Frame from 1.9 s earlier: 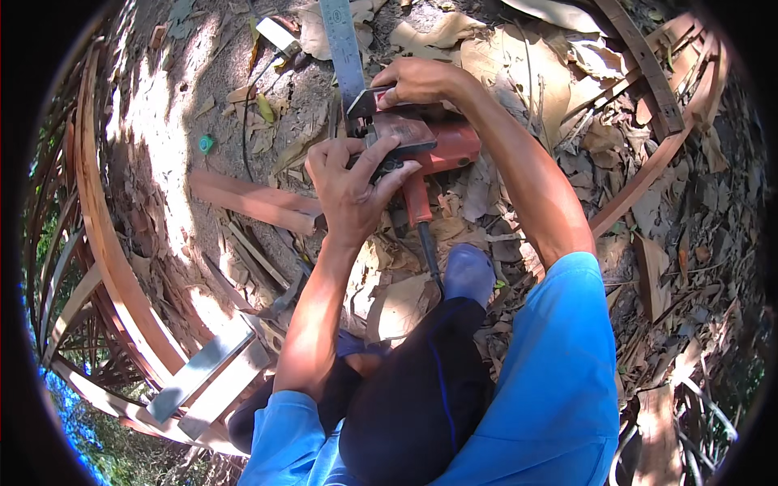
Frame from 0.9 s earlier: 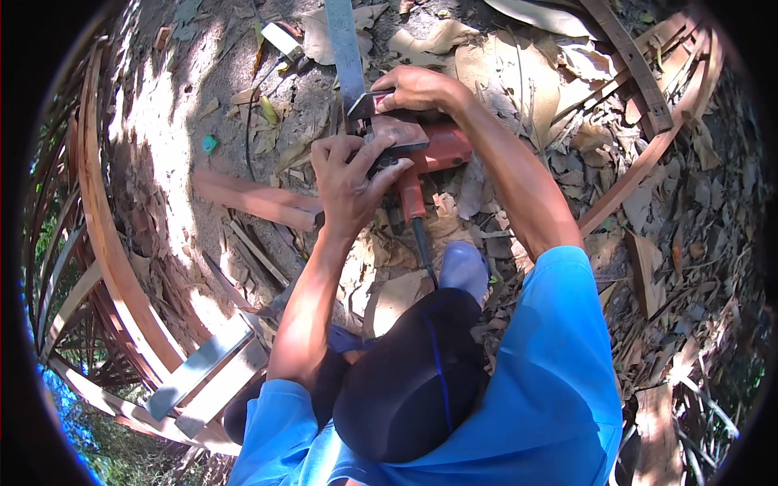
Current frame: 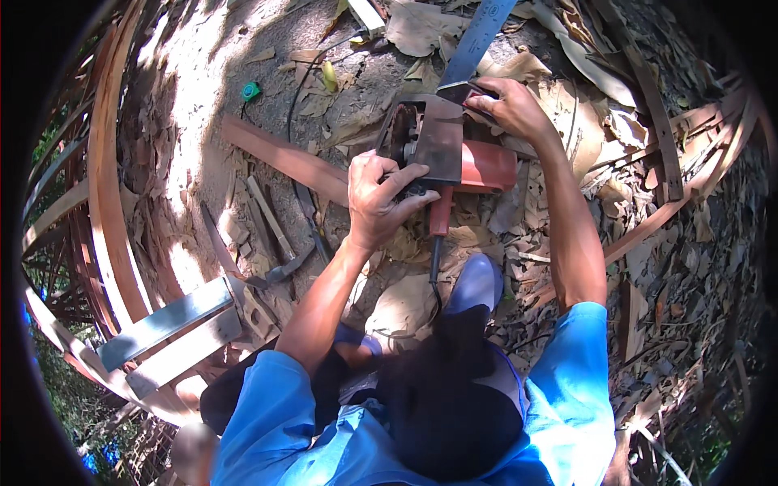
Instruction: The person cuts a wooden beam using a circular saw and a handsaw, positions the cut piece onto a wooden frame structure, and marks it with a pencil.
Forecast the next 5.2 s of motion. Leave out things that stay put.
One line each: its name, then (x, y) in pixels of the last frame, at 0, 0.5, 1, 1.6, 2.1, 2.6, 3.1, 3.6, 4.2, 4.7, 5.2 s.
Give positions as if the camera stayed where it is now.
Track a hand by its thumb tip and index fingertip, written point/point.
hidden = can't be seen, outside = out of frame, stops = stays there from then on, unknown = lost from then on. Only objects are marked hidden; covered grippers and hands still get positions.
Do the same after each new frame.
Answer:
red circular saw: (444, 152) (444, 160) (448, 160) (445, 163) (444, 167) (448, 165) (448, 166) (451, 168) (444, 150) (442, 159) (448, 168)
metal try square: (472, 51) (453, 59) (432, 60) (419, 68) (429, 71) (430, 72) (431, 75) (428, 80) (458, 35) stops
left hand: (430, 195)/(420, 166) (433, 193)/(425, 164) (435, 192)/(428, 163) (437, 192)/(428, 161) (441, 190)/(430, 160) (442, 191)/(431, 160) (443, 190)/(432, 159) (441, 188)/(431, 156) (446, 189)/(437, 148) (451, 197)/(452, 139) (448, 185)/(455, 136)
right hand: (473, 99)/(472, 93) (460, 112)/(459, 95) (446, 113)/(445, 94) (437, 111)/(431, 96) (440, 109)/(435, 92) (442, 108)/(435, 92) (438, 110)/(434, 94) (435, 109)/(430, 91) (467, 37)/(473, 28) (446, 166)/(470, 156) (455, 154)/(473, 148)

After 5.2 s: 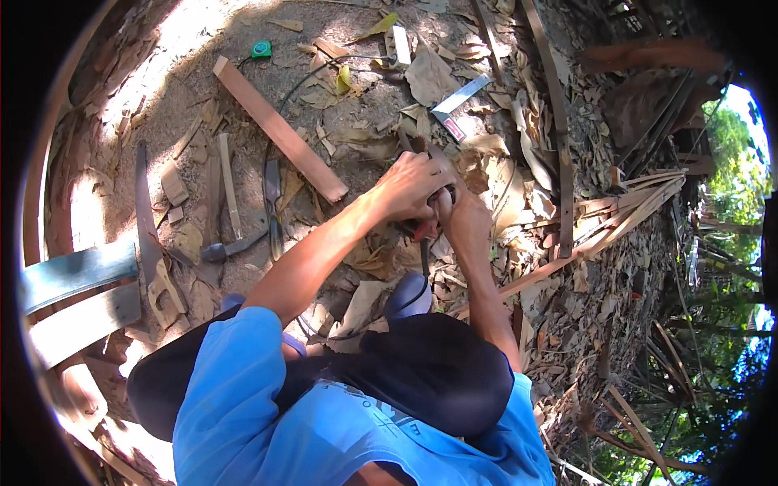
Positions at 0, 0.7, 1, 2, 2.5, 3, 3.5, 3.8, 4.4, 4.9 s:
red circular saw: (435, 197) (430, 204) (431, 209) (427, 188) (428, 184) (470, 229) (481, 227) stops
left hand: (433, 209)/(454, 176) (438, 193)/(466, 171) (440, 191)/(471, 168) (374, 169)/(372, 163) (382, 168)/(378, 170) (410, 151)/(414, 176) (452, 143)/(443, 166) (450, 154)/(452, 171) (436, 147)/(444, 166) (451, 151)/(441, 172)
right hand: (445, 189)/(455, 189) (451, 200)/(471, 187) (453, 206)/(470, 187) (427, 210)/(427, 218) (418, 189)/(422, 190) (508, 251)/(499, 252) (514, 251)/(508, 248) stops

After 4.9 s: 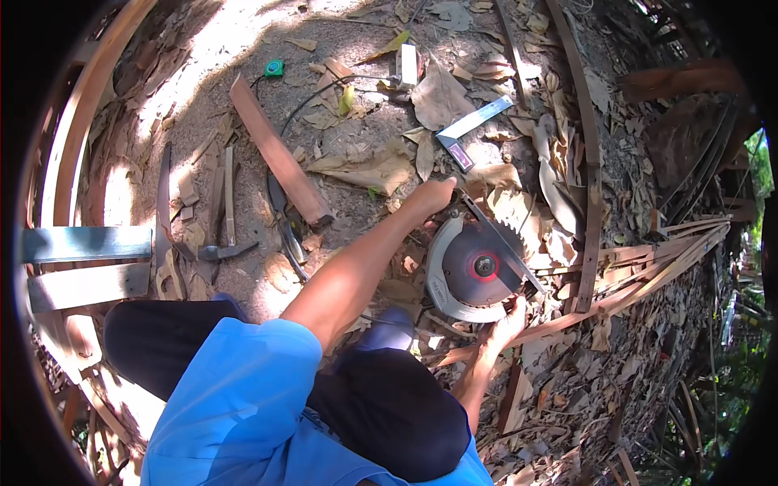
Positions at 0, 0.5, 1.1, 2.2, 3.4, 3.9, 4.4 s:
red circular saw: (480, 264) (483, 262) (482, 262) (483, 262) (427, 204) (435, 204) (429, 194)
left hand: (452, 180)/(444, 203) (454, 183)/(449, 193) (451, 169)/(450, 190) (444, 161)/(454, 189) (376, 180)/(381, 174) (427, 148)/(432, 153) (401, 157)/(413, 167)
right hand: (521, 296)/(513, 293) (522, 292)/(515, 287) (523, 295)/(514, 288) (523, 295)/(515, 289) (415, 221)/(410, 222) (409, 216)/(392, 217) (402, 223)/(416, 229)

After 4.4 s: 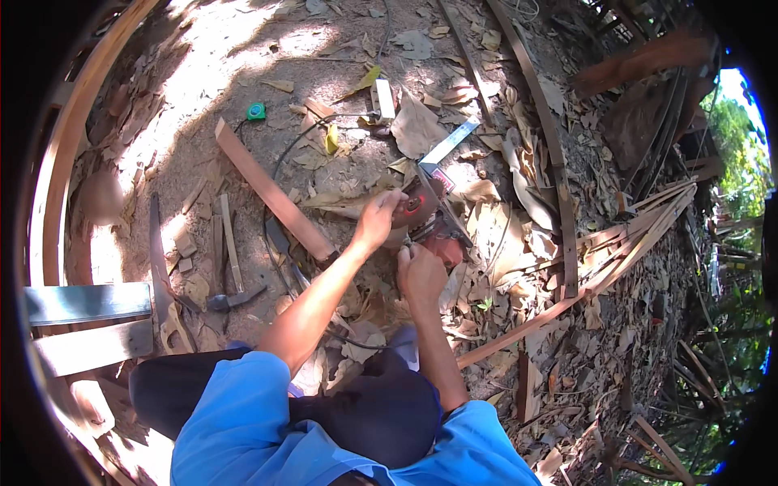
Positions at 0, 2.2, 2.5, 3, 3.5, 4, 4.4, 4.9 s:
left hand: (397, 189)/(406, 196) (390, 191)/(404, 202) (388, 193)/(402, 205) (396, 197)/(407, 206) (395, 197)/(406, 206) (409, 195)/(422, 198) (377, 187)/(393, 192) (351, 180)/(368, 185)
right hand: (405, 248)/(418, 251) (413, 254)/(437, 251) (412, 246)/(453, 216) (415, 238)/(452, 219) (421, 234)/(431, 253) (418, 238)/(435, 244) (429, 231)/(430, 246) (419, 254)/(433, 244)

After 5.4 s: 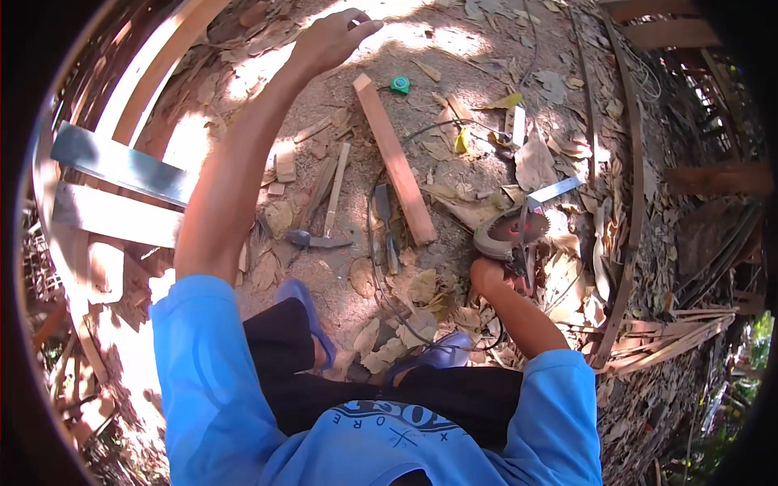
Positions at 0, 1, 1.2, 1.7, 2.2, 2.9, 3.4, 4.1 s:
red circular saw: (513, 237) (466, 326) (472, 286) (429, 208) (446, 217) (445, 201) stops
short reddish wooden beam: (394, 160) (413, 137) (410, 138) (404, 135) (410, 138) (414, 133) stops
left hand: (379, 23)/(363, 22) (438, 134)/(429, 133) (440, 137)/(433, 134) (400, 99)/(388, 108) stops
right hand: (475, 275)/(479, 270) (471, 363)/(481, 341) (478, 316)/(488, 307) (430, 234)/(439, 227) (448, 243)/(458, 236) (455, 222)/(460, 223) stops

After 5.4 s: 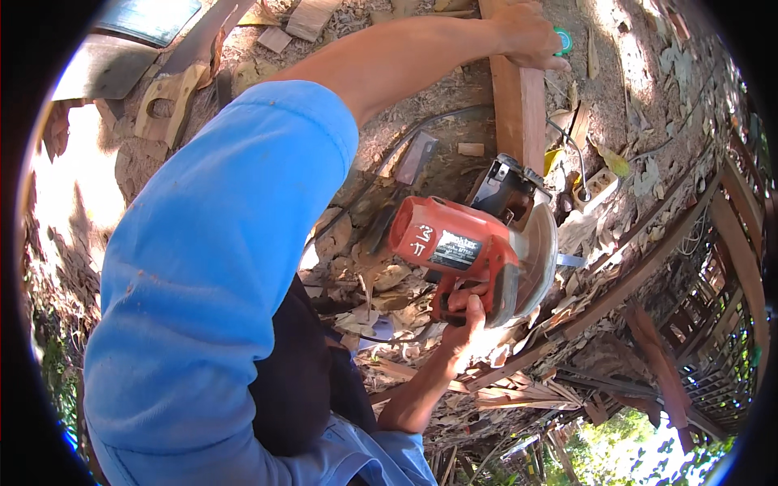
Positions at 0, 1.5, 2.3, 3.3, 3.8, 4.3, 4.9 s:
red circular saw: (484, 245) (486, 235) (490, 225) (495, 214) (498, 210) (501, 203) (512, 188)
short reddish wooden beam: (519, 97) (521, 94) hidden (520, 87) (520, 86) (519, 84) (516, 78)
right hand: (469, 296)/(475, 284) (479, 288)/(483, 279) (487, 279)/(490, 269) (493, 271)/(500, 258) (498, 269)/(502, 256) (504, 263)/(504, 251) (513, 241)/(519, 230)

